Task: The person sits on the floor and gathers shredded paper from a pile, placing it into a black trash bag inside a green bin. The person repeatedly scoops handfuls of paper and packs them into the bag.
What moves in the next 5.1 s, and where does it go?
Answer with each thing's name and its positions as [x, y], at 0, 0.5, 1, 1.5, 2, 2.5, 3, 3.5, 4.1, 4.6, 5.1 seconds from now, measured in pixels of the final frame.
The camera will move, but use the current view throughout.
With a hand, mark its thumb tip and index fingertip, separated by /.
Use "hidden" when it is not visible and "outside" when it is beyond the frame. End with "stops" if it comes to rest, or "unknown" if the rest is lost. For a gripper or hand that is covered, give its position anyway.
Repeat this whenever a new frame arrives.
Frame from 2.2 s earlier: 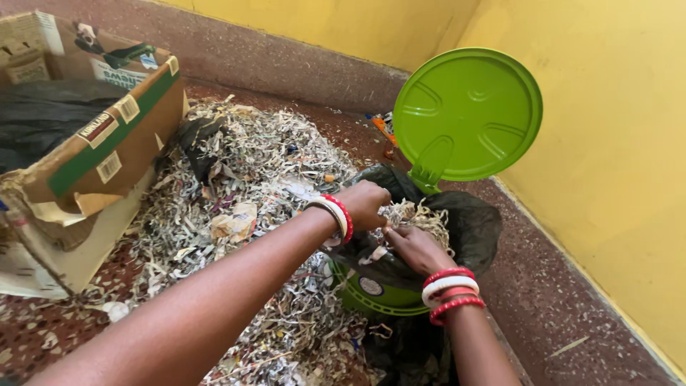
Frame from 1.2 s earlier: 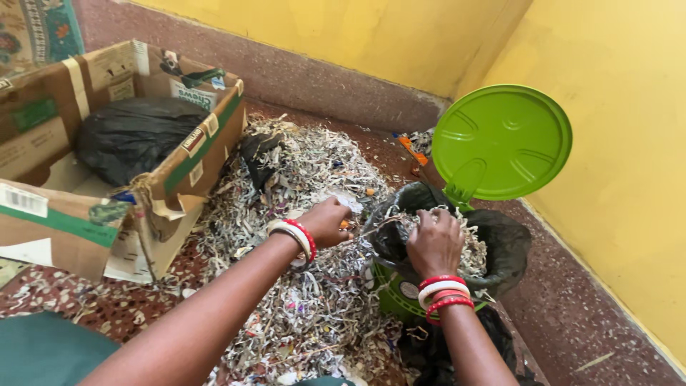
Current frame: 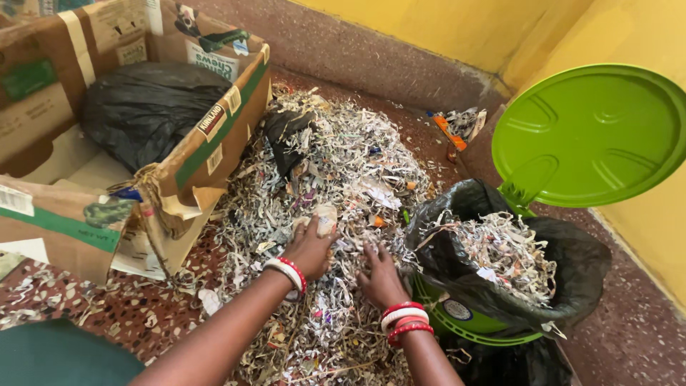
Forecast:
clump of shredded paper with tan scrap: [338, 238] [335, 258] [340, 278] [355, 281] [359, 289] [360, 285] [342, 288] [349, 293] [389, 247] [440, 233] [584, 197]
left hand: [324, 256]/[340, 233] [298, 285]/[323, 268] [300, 283]/[316, 267] [293, 276]/[293, 229] [280, 282]/[298, 257] [298, 274]/[310, 257] [289, 297]/[306, 286] [292, 276]/[302, 270] [296, 214]/[310, 209] [344, 190]/[353, 187] [464, 157]/[483, 152]
right hand: [357, 273]/[366, 242] [344, 307]/[343, 281] [358, 311]/[350, 295] [393, 284]/[393, 273] [408, 268]/[408, 253] [390, 304]/[380, 281] [374, 330]/[359, 300] [385, 284]/[381, 269] [435, 229]/[427, 208] [471, 210]/[462, 187] [592, 185]/[597, 159]

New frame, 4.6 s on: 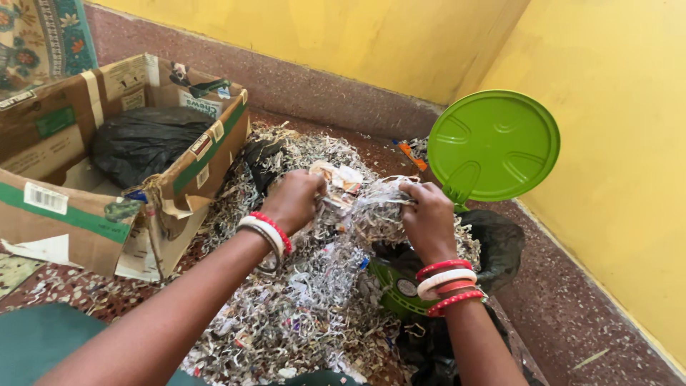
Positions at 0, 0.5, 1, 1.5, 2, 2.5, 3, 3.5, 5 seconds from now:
clump of shredded paper with tan scrap: [360, 204] [448, 176] [458, 217] [438, 227] [428, 235] [430, 239] [431, 234] [428, 236] [416, 235]
thin wooden stick: [299, 357] [299, 357] [299, 357] [299, 357] [299, 357] [299, 357] [393, 292] [398, 283] [409, 258]
left hand: [312, 198]/[319, 196] [402, 164]/[415, 159] [431, 214]/[441, 209] [425, 249]/[422, 236] [405, 234]/[394, 221] [415, 246]/[402, 233] [404, 276]/[394, 258] [404, 288]/[389, 270] [403, 226]/[397, 221]
right hand: [410, 205]/[402, 187] [495, 177]/[495, 157] [489, 233]/[496, 215] [453, 250]/[456, 222] [420, 254]/[420, 256] [415, 255]/[416, 256] [423, 252]/[425, 256] [422, 254]/[423, 256] [424, 239]/[430, 240]

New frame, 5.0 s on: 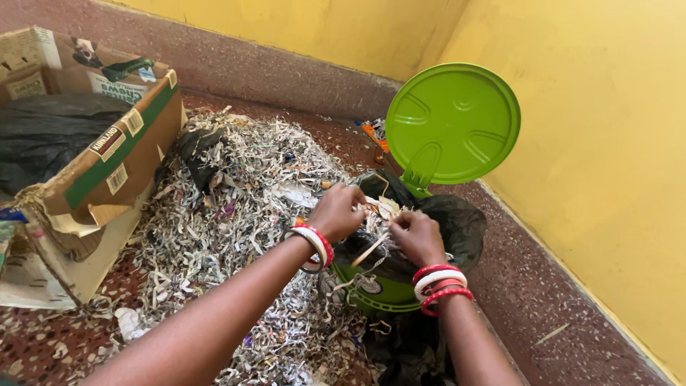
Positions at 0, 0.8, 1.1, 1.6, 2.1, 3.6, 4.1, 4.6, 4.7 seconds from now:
black trash bag liner: [431, 227] [423, 229] [425, 231] [422, 228] [422, 230] [422, 230] [422, 230] [416, 227] [416, 227]
clump of shredded paper with tan scrap: [382, 220] [391, 223] [397, 229] [379, 223] [388, 234] stops
left hand: [366, 212]/[361, 207] [351, 245]/[354, 204] [357, 232]/[356, 215] [352, 248]/[352, 229] [359, 285]/[362, 283] [386, 224]/[371, 184] [371, 224]/[365, 206] [365, 239]/[365, 222] [358, 240]/[357, 221]
right hand: [389, 224]/[395, 224] [380, 252]/[376, 249] [377, 251]/[375, 249] [387, 230]/[381, 220] [383, 231]/[383, 223] [388, 211]/[386, 201] [425, 205]/[426, 195] [404, 231]/[405, 225] [401, 224]/[399, 213]

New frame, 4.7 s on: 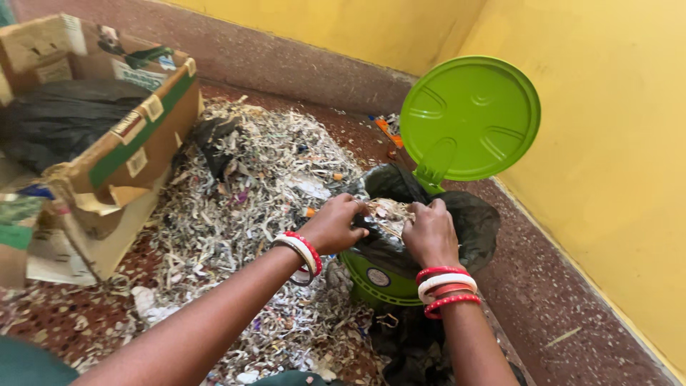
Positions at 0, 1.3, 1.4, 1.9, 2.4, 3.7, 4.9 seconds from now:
clump of shredded paper: hidden [281, 299] [282, 300] [282, 302] [280, 290] [314, 209] [410, 221]
left hand: [366, 235]/[365, 215] [249, 310]/[252, 290] [244, 311]/[247, 297] [243, 303]/[247, 293] [237, 288]/[243, 290] [283, 191]/[296, 186] [388, 220]/[387, 194]
right hand: [409, 220]/[408, 208] [307, 319]/[308, 283] [311, 324]/[307, 285] [315, 325]/[304, 290] [324, 305]/[310, 291] [351, 199]/[339, 181] [436, 220]/[441, 195]

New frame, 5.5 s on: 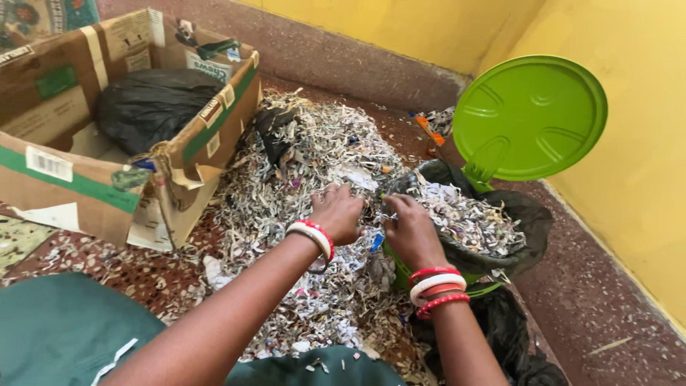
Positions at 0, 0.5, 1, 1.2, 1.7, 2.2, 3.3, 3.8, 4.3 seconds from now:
clump of shredded paper: [322, 295] [322, 295] [295, 289] [296, 291] [312, 274] [318, 264] [330, 233] [349, 209] [398, 171]
left hand: [362, 234]/[359, 202] [305, 277]/[304, 247] [276, 325]/[273, 271] [273, 311]/[276, 272] [285, 286]/[299, 272] [284, 278]/[296, 273] [286, 238]/[302, 223] [304, 199]/[321, 186] [355, 165]/[371, 150]
right hand: [383, 221]/[384, 198] [334, 267]/[333, 245] [308, 316]/[308, 278] [306, 322]/[303, 282] [332, 303]/[324, 278] [338, 288]/[332, 274] [364, 230]/[362, 216] [381, 206]/[380, 190] [425, 163]/[428, 143]

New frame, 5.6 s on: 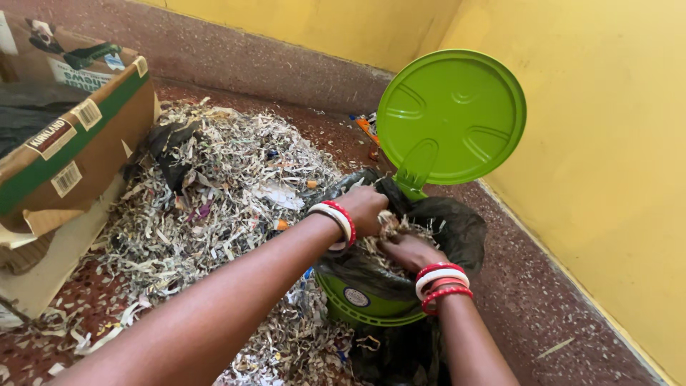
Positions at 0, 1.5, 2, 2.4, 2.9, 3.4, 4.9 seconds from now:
black trash bag liner: [420, 236] [413, 236] [413, 236] [413, 236] [411, 238] [415, 234] [403, 231]
clump of shredded paper: [392, 236] [373, 229] [387, 229] [378, 233] [387, 224] [398, 229] [392, 241]
left hand: [375, 227]/[375, 212] [358, 198]/[353, 197] [359, 196]/[357, 193] [356, 207]/[356, 195] [357, 215]/[354, 202] [355, 215]/[353, 197] [352, 205]/[346, 164]
right hand: [384, 245]/[388, 244] [387, 229]/[381, 225] [348, 239]/[349, 224] [389, 229]/[382, 219] [369, 261]/[358, 255] [363, 250]/[358, 245] [452, 214]/[460, 204]

